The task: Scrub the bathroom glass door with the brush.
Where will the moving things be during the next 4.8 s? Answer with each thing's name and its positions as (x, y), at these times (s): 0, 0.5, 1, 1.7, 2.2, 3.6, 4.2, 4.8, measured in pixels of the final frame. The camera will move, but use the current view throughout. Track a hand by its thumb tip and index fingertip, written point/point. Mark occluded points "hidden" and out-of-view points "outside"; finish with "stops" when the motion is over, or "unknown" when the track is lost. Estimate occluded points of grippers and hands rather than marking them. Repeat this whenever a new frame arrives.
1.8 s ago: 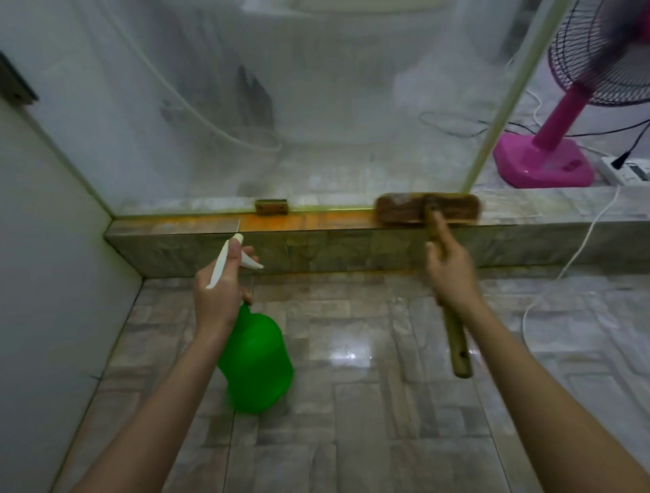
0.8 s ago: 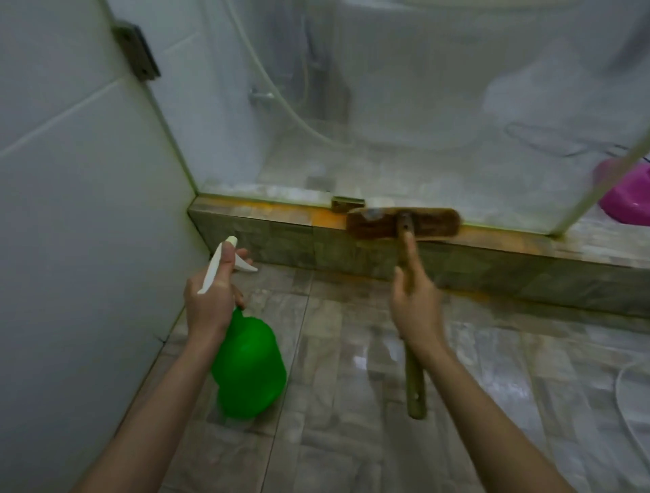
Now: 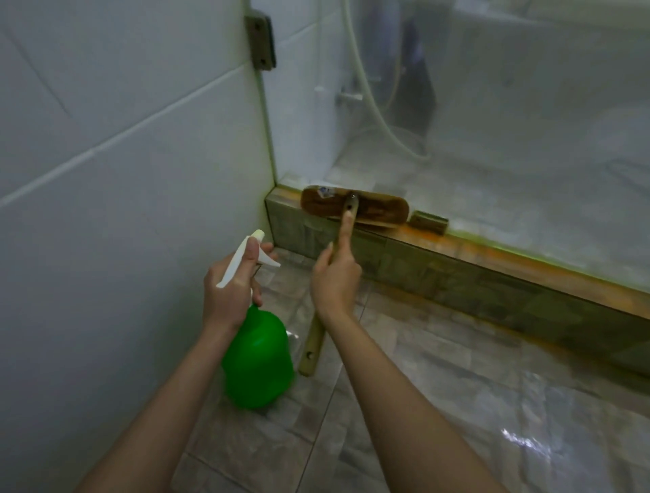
green spray bottle: (257, 343) (223, 342) (220, 345) (224, 354) (243, 369) (436, 394) (467, 391) (473, 391)
wooden scrub brush: (349, 215) (305, 204) (310, 202) (328, 174) (384, 188) outside outside outside
left hand: (249, 235)/(273, 239) (213, 239)/(235, 240) (206, 239)/(233, 240) (219, 244)/(248, 250) (240, 256)/(268, 259) (445, 258)/(461, 276) (469, 255)/(501, 266) (485, 250)/(507, 268)
right hand: (332, 245)/(354, 210) (289, 233)/(306, 197) (309, 248)/(317, 205) (373, 231)/(330, 179) (430, 264)/(389, 199) outside outside outside

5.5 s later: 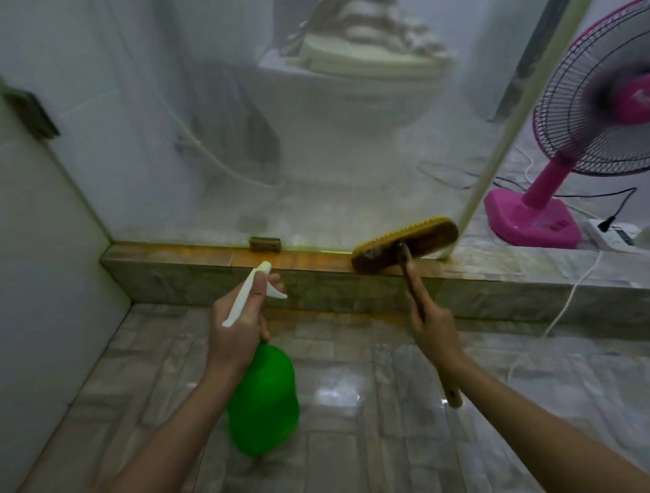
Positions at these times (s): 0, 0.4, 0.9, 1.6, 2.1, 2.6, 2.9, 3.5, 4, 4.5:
green spray bottle: (262, 382) (259, 396) (236, 393) (150, 430) (78, 450) (93, 432) (75, 436) (10, 475) (76, 441) (54, 439)
wooden scrub brush: (405, 256) (383, 257) (360, 266) (300, 261) (271, 247) (206, 216) (89, 219) (71, 147) (69, 110) (148, 12)
left hand: (256, 272)/(283, 277) (253, 285)/(277, 291) (229, 279)/(257, 284) (140, 305)/(165, 309) (55, 324)/(89, 318) (68, 322)/(104, 318) (47, 324)/(82, 317) outside/(22, 337) (11, 294)/(69, 289) outside/(61, 240)
right hand: (407, 296)/(415, 260) (386, 295)/(392, 260) (364, 288)/(368, 255) (292, 291)/(305, 256) (306, 299)/(276, 259) (265, 264)/(213, 226) (146, 242)/(88, 216) (147, 189)/(78, 151) (144, 153)/(73, 111) (213, 92)/(156, 13)

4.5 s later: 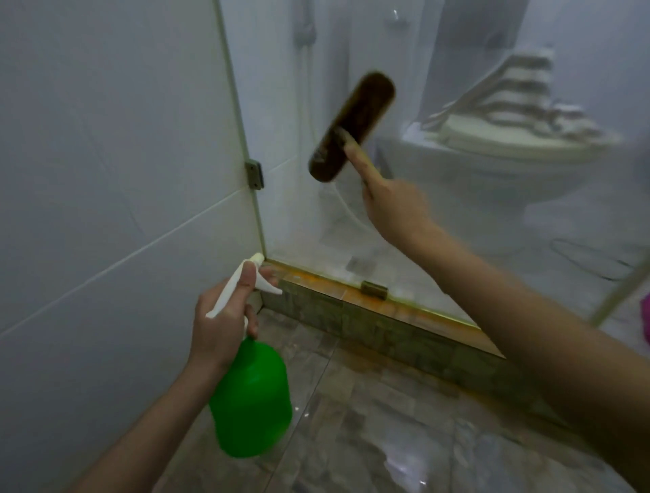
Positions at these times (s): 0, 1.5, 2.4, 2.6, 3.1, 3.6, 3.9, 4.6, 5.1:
green spray bottle: (251, 381) (455, 256) (441, 116) outside hidden hidden hidden hidden hidden
wooden scrub brush: (347, 138) outside (541, 102) (559, 36) outside outside hidden hidden hidden
left hand: (249, 257)/(278, 270) (509, 77)/(517, 143) outside outside outside unknown
right hand: (371, 183)/(352, 139) (628, 176)/outside (520, 175)/(550, 114) (548, 108)/(579, 35) outside unknown

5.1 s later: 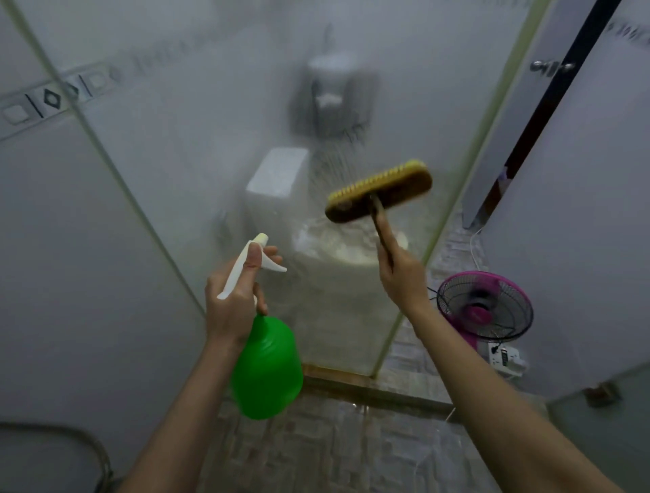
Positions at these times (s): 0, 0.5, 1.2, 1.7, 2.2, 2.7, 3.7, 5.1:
green spray bottle: (265, 351) (266, 343) (167, 343) (113, 334) (118, 347) (129, 344) (166, 310) (205, 142)
wooden scrub brush: (377, 203) (366, 160) (252, 102) (213, 156) (200, 209) (172, 232) (211, 185) outside
left hand: (250, 240)/(278, 245) (241, 228)/(267, 233) (107, 240)/(145, 236) (54, 243)/(92, 234) (56, 270)/(91, 261) (87, 284)/(112, 272) (131, 240)/(155, 230) outside
right hand: (378, 246)/(383, 214) (366, 208)/(371, 170) (270, 157)/(264, 111) (238, 206)/(216, 165) (239, 248)/(211, 219) (207, 258)/(180, 237) (240, 223)/(223, 194) outside

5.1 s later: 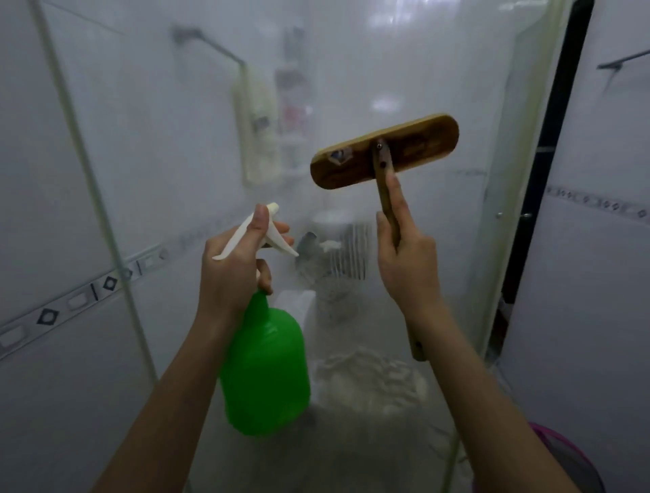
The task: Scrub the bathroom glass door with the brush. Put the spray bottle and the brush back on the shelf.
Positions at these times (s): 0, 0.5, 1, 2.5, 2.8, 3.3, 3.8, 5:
green spray bottle: (263, 348) (296, 360) (297, 403) outside hidden hidden hidden hidden
wooden scrub brush: (384, 166) (444, 177) (445, 238) outside outside hidden hidden hidden
left hand: (259, 204)/(289, 219) (295, 222)/(322, 239) (301, 276)/(325, 284) outside unknown
right hand: (383, 215)/(399, 172) (437, 223)/(460, 180) (434, 287)/(456, 250) outside outside unknown

